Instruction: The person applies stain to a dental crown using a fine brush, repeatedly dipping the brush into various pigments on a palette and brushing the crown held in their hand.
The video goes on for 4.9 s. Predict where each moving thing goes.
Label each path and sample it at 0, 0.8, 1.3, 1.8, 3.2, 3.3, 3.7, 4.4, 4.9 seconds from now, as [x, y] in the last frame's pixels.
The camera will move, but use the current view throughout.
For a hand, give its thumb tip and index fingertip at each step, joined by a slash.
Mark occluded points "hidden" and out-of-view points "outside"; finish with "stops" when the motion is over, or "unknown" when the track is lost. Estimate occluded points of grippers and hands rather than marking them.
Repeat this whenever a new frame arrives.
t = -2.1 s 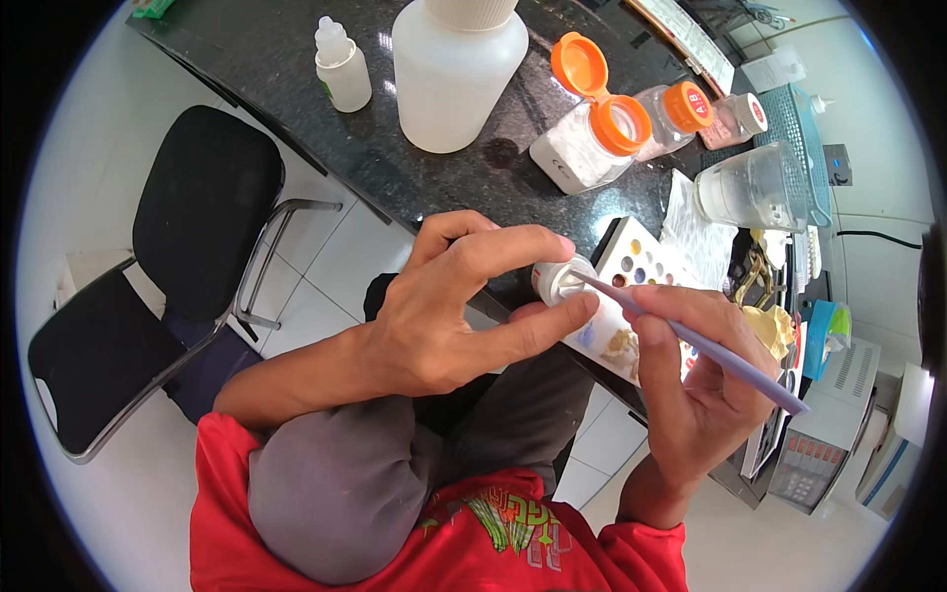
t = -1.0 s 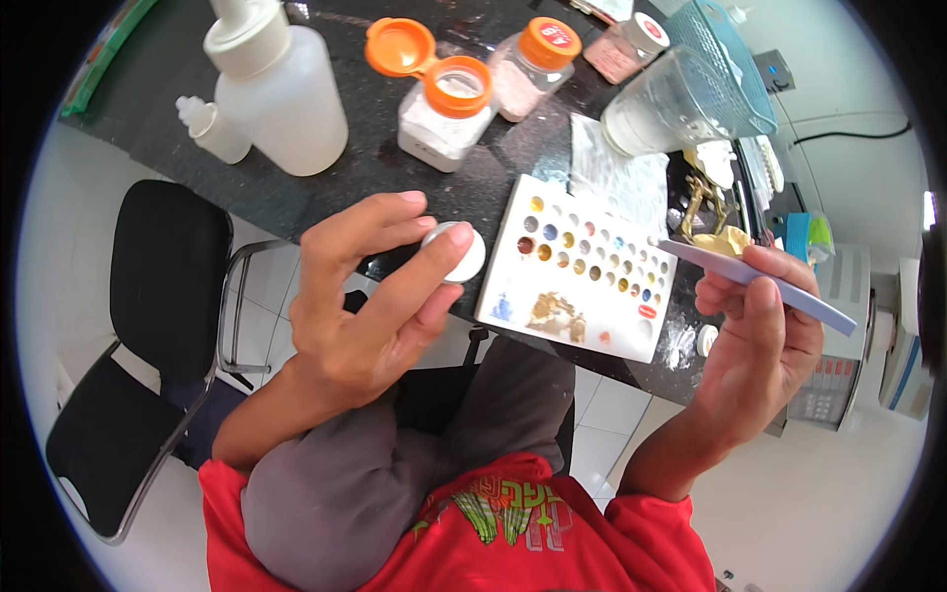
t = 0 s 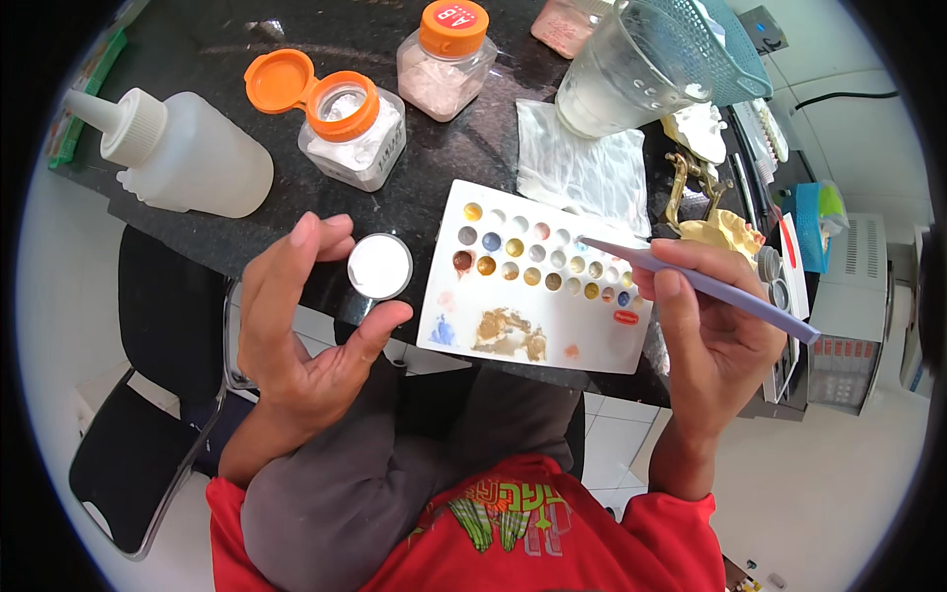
lavender mixing spatula: [701, 286] [684, 283] [687, 277] [690, 277] [693, 267] [693, 260] [695, 260] [686, 280] [687, 275]
left hand: [407, 306]/[307, 219] [410, 314]/[300, 216] [415, 318]/[307, 221] [416, 316]/[311, 219] [413, 309]/[320, 224] [408, 307]/[325, 230] [408, 307]/[323, 230] [408, 307]/[322, 230] [415, 312]/[314, 221]
right hand: [660, 275]/[663, 247] [634, 267]/[635, 247] [637, 262]/[637, 241] [638, 264]/[640, 243] [638, 256]/[637, 238] [636, 254]/[636, 236] [639, 256]/[637, 236] [640, 263]/[630, 242] [637, 258]/[630, 238]

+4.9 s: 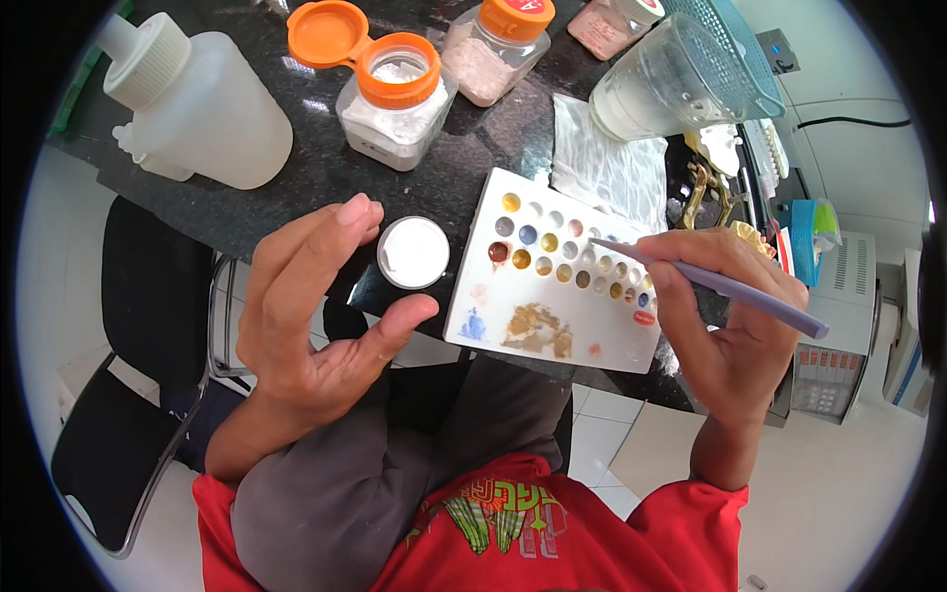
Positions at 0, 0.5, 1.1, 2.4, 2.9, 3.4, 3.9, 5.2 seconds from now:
small white paste jar: [413, 253] [413, 253] [413, 253] [413, 253] [413, 253] [413, 253] [413, 253] [392, 239]
white jar lid with orange label: hidden hidden hidden hidden hidden [731, 408] hidden [632, 391]
lavender mixing spatula: [712, 281] [719, 273] [711, 286] [680, 323] [686, 334] [774, 257] [606, 69] [529, 87]
right hand: [665, 262]/[661, 242] [668, 262]/[663, 242] [668, 271]/[660, 247] [646, 306]/[655, 281] [667, 311]/[672, 293] [736, 253]/[740, 212] [649, 167]/[652, 131] [646, 390]/[658, 334]

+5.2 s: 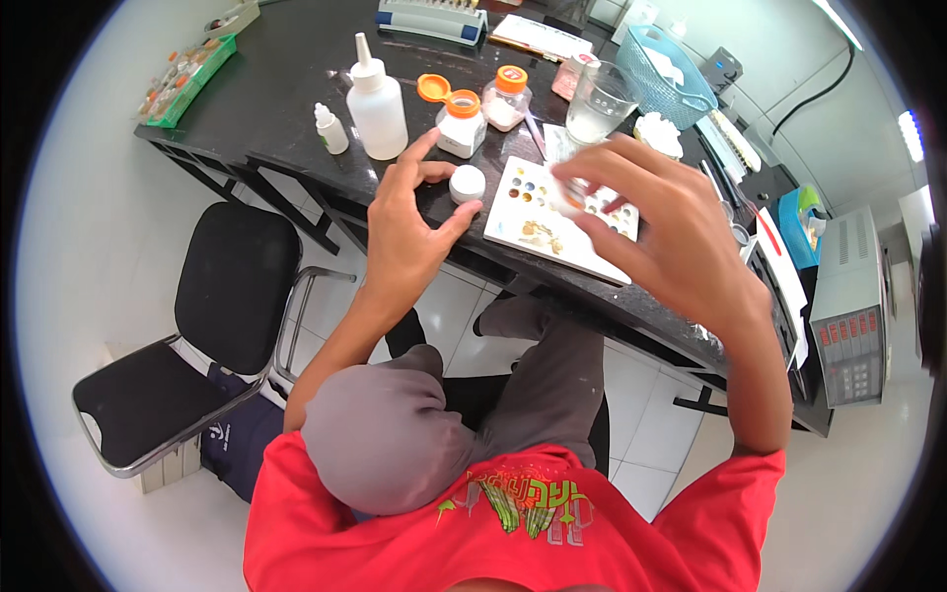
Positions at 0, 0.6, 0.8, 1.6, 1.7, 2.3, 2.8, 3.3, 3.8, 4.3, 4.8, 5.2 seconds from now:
white jar lid with orange label: [571, 192] [473, 183] [479, 181] [474, 173] [473, 172] [469, 165] stops
left hand: [473, 205]/[438, 133] [479, 209]/[439, 134] [476, 209]/[439, 130] [467, 205]/[429, 131] [464, 203]/[425, 129] [432, 364]/[465, 370] [445, 354]/[455, 359] [394, 354]/[403, 363] [383, 351]/[391, 362] [511, 323]/[516, 315] [856, 420]/[809, 387] [799, 448]/[718, 360]
right hand: [595, 219]/[584, 179] [490, 202]/[477, 174] [485, 199]/[507, 174] [483, 214]/[484, 197] [478, 209]/[479, 193] [734, 302]/[738, 276] [811, 224]/[804, 239] [800, 195]/[795, 206] [824, 222]/[820, 221] [811, 351]/[788, 356] [788, 355]/[764, 358] [780, 374]/[757, 370]

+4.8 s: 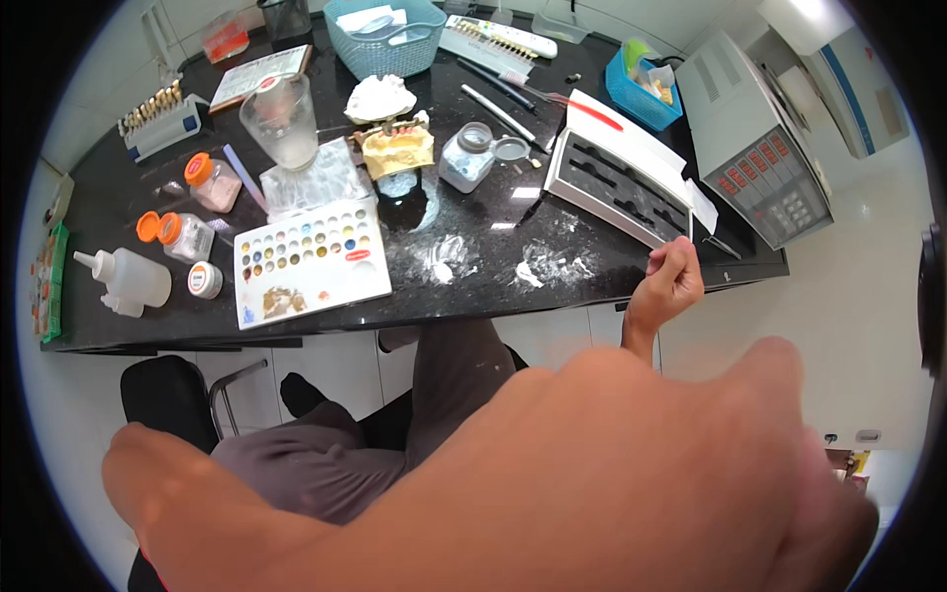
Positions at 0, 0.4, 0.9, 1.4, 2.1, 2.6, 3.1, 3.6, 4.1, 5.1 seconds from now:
left hand: [710, 524]/[633, 375] [552, 558]/[448, 380] [239, 431]/[247, 430] [250, 443]/[253, 445] [265, 428]/[264, 434] [291, 391]/[295, 392] [401, 419]/[424, 426] [358, 446]/[353, 424] [410, 443]/[413, 422] [430, 436]/[431, 419]
right hand: [686, 238]/[656, 255] [681, 268]/[652, 275] [530, 399]/[535, 371] [527, 403]/[533, 381] [523, 397]/[525, 382] [531, 384]/[524, 370] [555, 404]/[543, 382] [623, 409]/[607, 414] [702, 101]/[696, 99] [684, 98]/[681, 98]

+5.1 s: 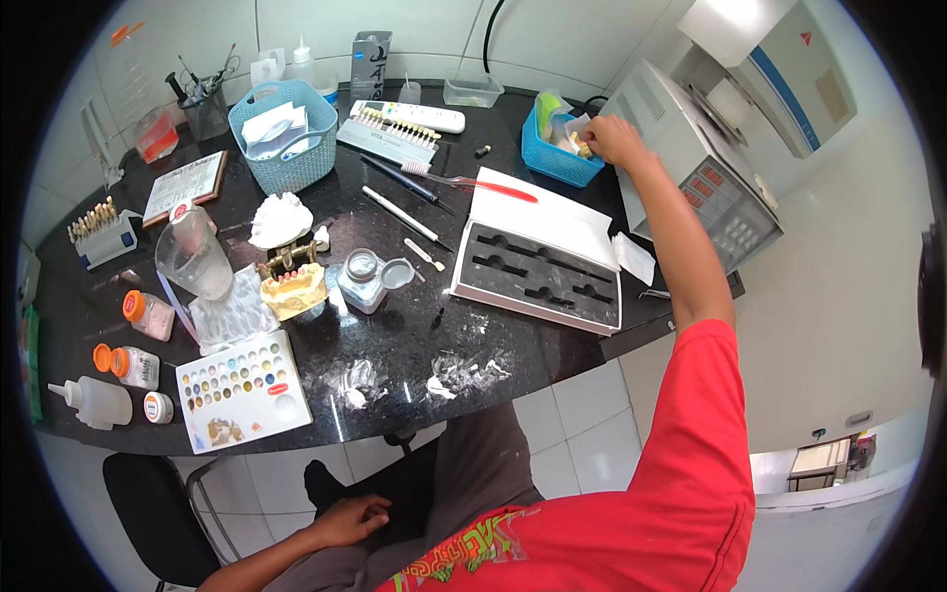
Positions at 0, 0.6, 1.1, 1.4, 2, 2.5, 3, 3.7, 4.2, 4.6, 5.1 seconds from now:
small ivory dental crown: hidden hidden hidden hidden [346, 475] [238, 475] [236, 468] [233, 460] [241, 465] [259, 463] [262, 458]
dark-handled fine brush: [401, 179] [401, 179] [401, 179] [401, 179] [401, 179] [401, 179] [385, 161] [288, 366] [253, 356] [262, 354] [261, 355]
left hand: [387, 521]/[387, 505] [432, 547]/[439, 514] [390, 511]/[366, 492] [354, 499]/[328, 487] [345, 492]/[332, 483] [235, 484]/[231, 467] [224, 485]/[220, 476] [222, 462]/[226, 454] [234, 466]/[234, 461] [251, 464]/[253, 460] [255, 460]/[259, 455]
right hand: [594, 142]/[592, 142] [620, 125]/[614, 119] [379, 482]/[376, 470] [351, 483]/[352, 472] [382, 454]/[376, 444] [424, 181]/[420, 162] [429, 170]/[420, 154] [294, 324]/[283, 283] [233, 356]/[232, 341] [244, 358]/[242, 345] [244, 358]/[242, 347]

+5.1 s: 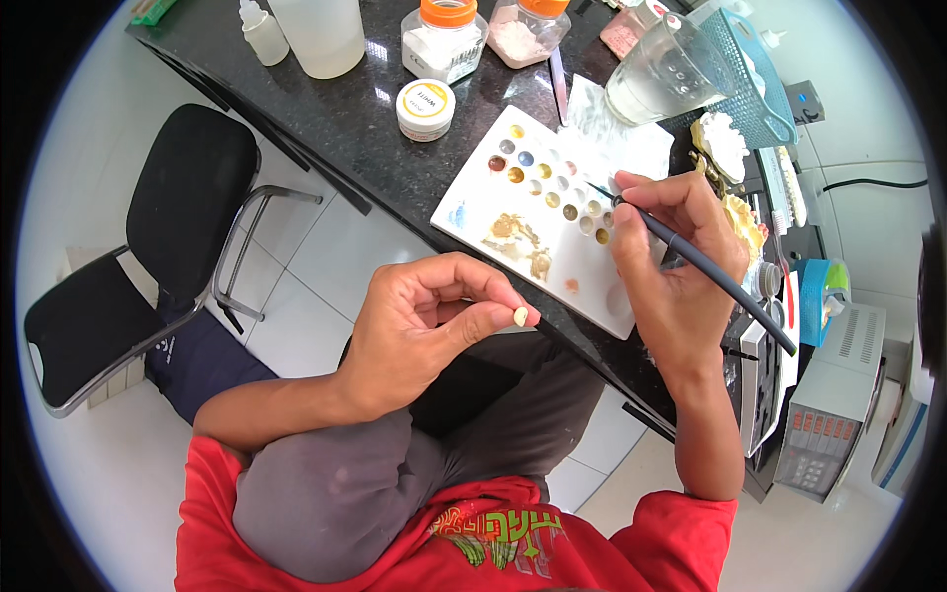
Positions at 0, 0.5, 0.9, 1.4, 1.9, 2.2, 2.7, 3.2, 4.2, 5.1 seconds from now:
small ivory dental crown: [521, 315] [521, 313] [530, 313] [533, 313] [535, 315] [536, 315] [535, 313] [542, 323] [537, 327] [535, 328]
dark-handled fine brush: [695, 259] [696, 257] [677, 445] [612, 409] [611, 403] [612, 401] [617, 404] [729, 198] [677, 148] [696, 183]
right hand: [624, 210]/[640, 202] [627, 209]/[639, 202] [657, 389]/[685, 363] [582, 375]/[609, 365] [578, 375]/[604, 366] [576, 375]/[603, 366] [584, 378]/[611, 364] [697, 193]/[695, 171] [630, 152]/[634, 145] [649, 178]/[651, 182]

